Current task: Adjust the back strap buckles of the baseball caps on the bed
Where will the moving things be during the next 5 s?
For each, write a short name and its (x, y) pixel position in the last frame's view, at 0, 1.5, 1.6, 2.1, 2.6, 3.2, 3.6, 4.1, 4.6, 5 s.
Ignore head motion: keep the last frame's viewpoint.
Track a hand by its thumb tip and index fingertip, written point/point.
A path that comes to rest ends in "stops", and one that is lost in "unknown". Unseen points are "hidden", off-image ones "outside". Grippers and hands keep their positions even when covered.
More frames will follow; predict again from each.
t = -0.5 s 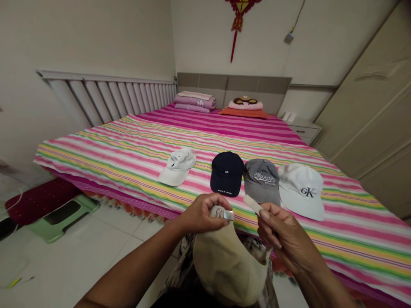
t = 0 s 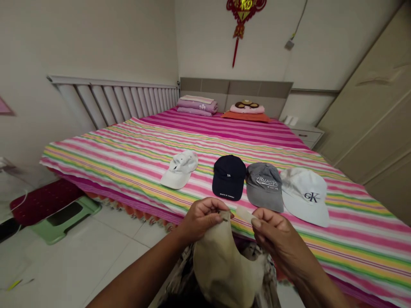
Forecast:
left hand: (224, 217)/(227, 211) (228, 225)/(235, 215) (228, 224)/(235, 214) (230, 226)/(238, 214) (228, 226)/(229, 209) (228, 226)/(225, 200) (221, 214)/(225, 203) (228, 217)/(222, 223) (223, 213)/(217, 219) (235, 220)/(230, 227)
right hand: (251, 216)/(256, 226) (237, 221)/(240, 233) (237, 220)/(240, 232) (237, 218)/(241, 231) (240, 220)/(241, 226) (238, 223)/(242, 223) (241, 222)/(246, 220) (233, 230)/(231, 223) (236, 231)/(235, 224) (244, 213)/(235, 215)

